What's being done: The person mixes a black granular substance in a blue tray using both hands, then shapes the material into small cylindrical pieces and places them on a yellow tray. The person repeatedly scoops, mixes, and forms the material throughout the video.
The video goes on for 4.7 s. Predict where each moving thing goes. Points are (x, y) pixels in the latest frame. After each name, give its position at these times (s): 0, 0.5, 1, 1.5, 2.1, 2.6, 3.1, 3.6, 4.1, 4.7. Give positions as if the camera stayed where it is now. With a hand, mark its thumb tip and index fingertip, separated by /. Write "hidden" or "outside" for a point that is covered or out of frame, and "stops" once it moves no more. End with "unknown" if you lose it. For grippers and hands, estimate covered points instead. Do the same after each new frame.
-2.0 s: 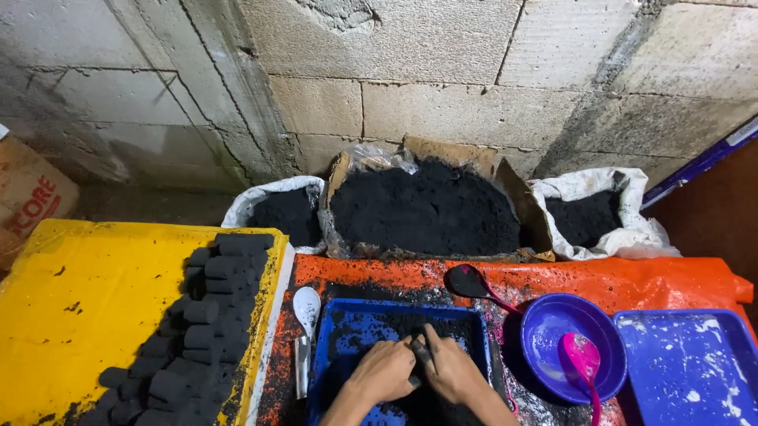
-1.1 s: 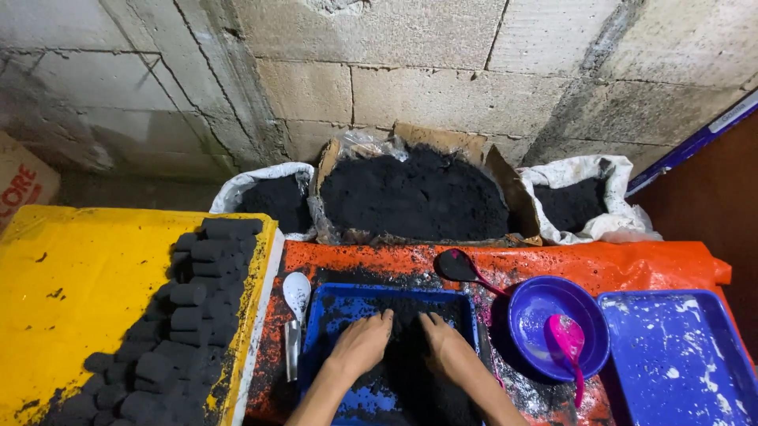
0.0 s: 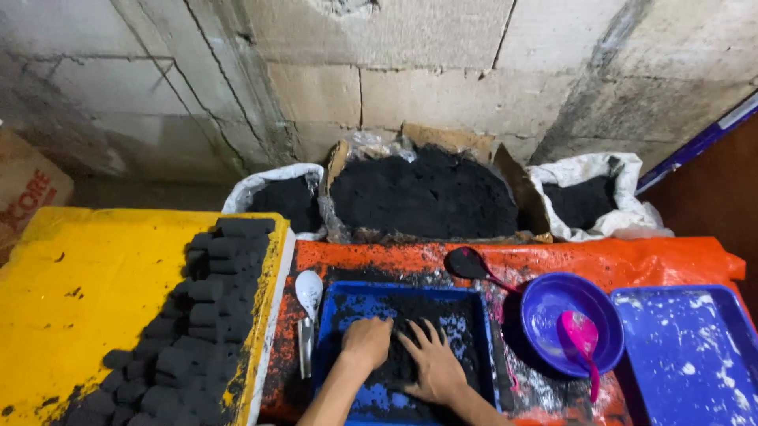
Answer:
black granular mixture: (405, 343) (402, 352) (413, 355) (422, 351) (420, 349) (418, 350) (412, 350) (402, 353) (418, 363) (421, 358)
left hand: (374, 337)/(390, 318) (368, 339)/(378, 322) (369, 334)/(392, 320) (391, 330)/(399, 321) (387, 330)/(392, 326) (393, 332)/(399, 315) (392, 332)/(392, 331) (393, 400)/(374, 324) outside/(410, 334) (414, 421)/(417, 343)
right hand: (397, 389)/(398, 332) (431, 373)/(411, 346) (451, 363)/(430, 329) (451, 358)/(442, 342) (451, 347)/(441, 310) (443, 341)/(440, 309) (412, 364)/(420, 321) (423, 369)/(408, 355) (414, 418)/(428, 334) (440, 416)/(430, 341)

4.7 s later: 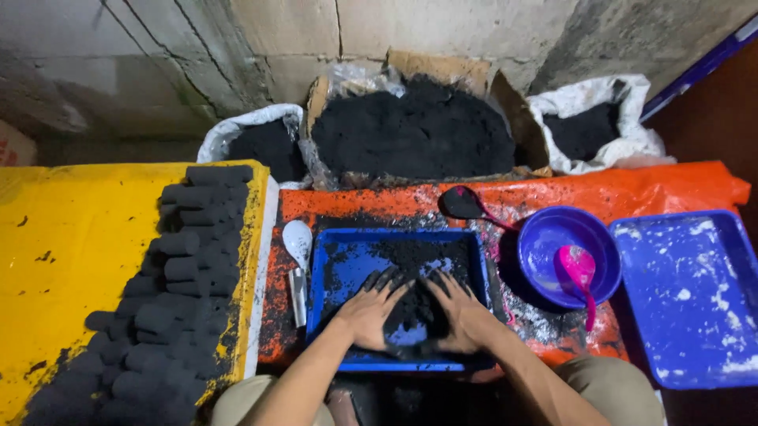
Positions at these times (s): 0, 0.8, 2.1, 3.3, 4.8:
left hand: (411, 357)/(413, 283) (398, 329)/(412, 285) (389, 280)/(394, 257) (377, 259)/(387, 244) (384, 257)/(392, 243)
right hand: (438, 352)/(426, 281) (438, 334)/(428, 281) (438, 294)/(432, 261) (444, 279)/(435, 238) (428, 277)/(419, 252)

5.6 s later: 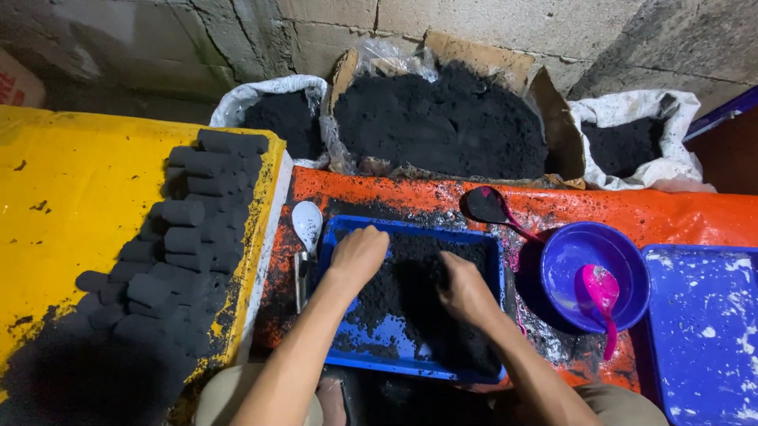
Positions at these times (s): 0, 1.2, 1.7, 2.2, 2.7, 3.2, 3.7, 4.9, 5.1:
black granular mixture: (415, 288) (418, 289) (399, 291) (403, 292) (395, 292) (400, 289) (408, 293) (403, 290) (396, 292)
left hand: (375, 248)/(376, 255) (367, 258)/(366, 263) (343, 243)/(346, 221) (346, 251)/(334, 219) (356, 257)/(340, 224) (355, 257)/(346, 225) (353, 258)/(350, 231) (351, 257)/(347, 238) (351, 258)/(349, 231)
right hand: (440, 289)/(433, 259) (434, 334)/(468, 270) (430, 301)/(476, 272) (437, 337)/(487, 302) (364, 314)/(426, 253) (407, 295)/(404, 276) (452, 290)/(450, 260) (441, 271)/(470, 250) (408, 269)/(443, 250)

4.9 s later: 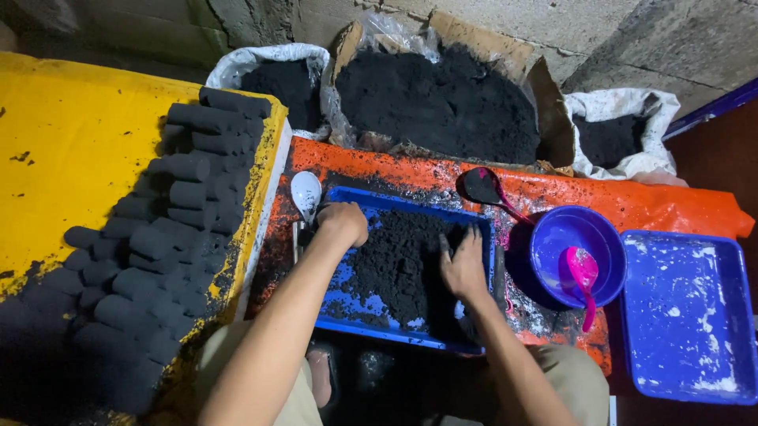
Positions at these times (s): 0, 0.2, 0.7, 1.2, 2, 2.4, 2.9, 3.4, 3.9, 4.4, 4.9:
black granular mixture: (403, 263) (397, 263) (386, 270) (390, 271) (420, 279) (412, 267) (416, 260) (418, 263) (414, 262) (414, 259) (406, 259)
left hand: (353, 228)/(348, 211) (353, 229)/(350, 204) (355, 223)/(351, 202) (353, 223)/(350, 203) (427, 329)/(414, 257) (402, 293)/(413, 256) (384, 259)/(397, 233) (386, 246)/(394, 233) (384, 248)/(388, 236) (386, 240)/(401, 219) (399, 266)/(390, 220)
right hand: (441, 244)/(469, 227) (410, 241)/(444, 225) (375, 291)/(367, 235) (415, 255)/(417, 245) (415, 323)/(431, 248) (427, 284)/(426, 265) (440, 272)/(436, 252) (443, 272)/(443, 247) (441, 266)/(441, 256) (443, 259)/(439, 243) (411, 288)/(412, 241)

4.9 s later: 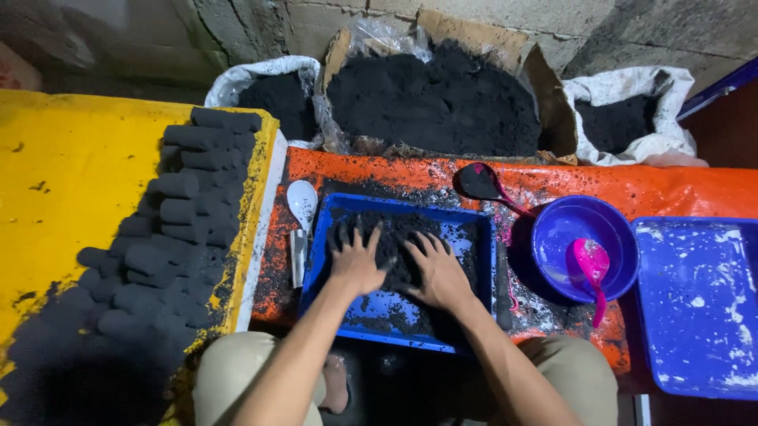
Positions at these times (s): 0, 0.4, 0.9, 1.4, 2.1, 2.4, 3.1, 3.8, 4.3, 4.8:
black granular mixture: (397, 260) (404, 274) (408, 271) (402, 268) (403, 269) (398, 269) (401, 279) stops
left hand: (389, 268)/(379, 222) (390, 303)/(378, 262) (390, 255)/(356, 228) (389, 239)/(362, 222) (373, 247)/(355, 232) (372, 307)/(353, 259) (394, 328)/(367, 257) (393, 319)/(402, 245) (377, 289)/(400, 253) (378, 272)/(385, 234)
right hand: (404, 290)/(404, 242) (431, 308)/(424, 272) (437, 251)/(472, 225) (413, 252)/(436, 226) (442, 281)/(461, 253) (432, 315)/(459, 272) (418, 337)/(458, 271) (403, 319)/(412, 245) (419, 283)/(410, 260) (438, 272)/(434, 255)

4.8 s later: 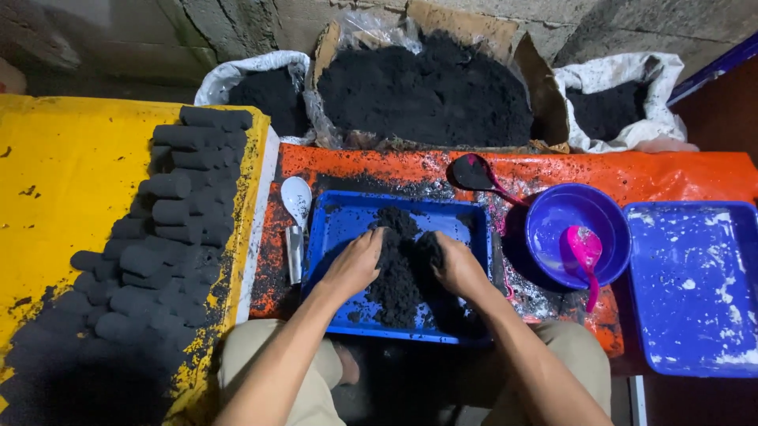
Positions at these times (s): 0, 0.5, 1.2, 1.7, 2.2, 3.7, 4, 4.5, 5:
left hand: (375, 266)/(380, 228) (373, 242)/(374, 240) (372, 239)/(383, 218) (369, 240)/(380, 224) (379, 249)/(385, 214) (385, 306)/(364, 241) (415, 331)/(414, 260) (387, 266)/(393, 246) (373, 249)/(371, 227)
right hand: (434, 264)/(430, 247) (433, 252)/(432, 235) (437, 240)/(439, 237) (426, 246)/(423, 218) (429, 248)/(424, 221) (419, 289)/(416, 243) (428, 325)/(419, 253) (433, 284)/(431, 241) (435, 259)/(435, 249)

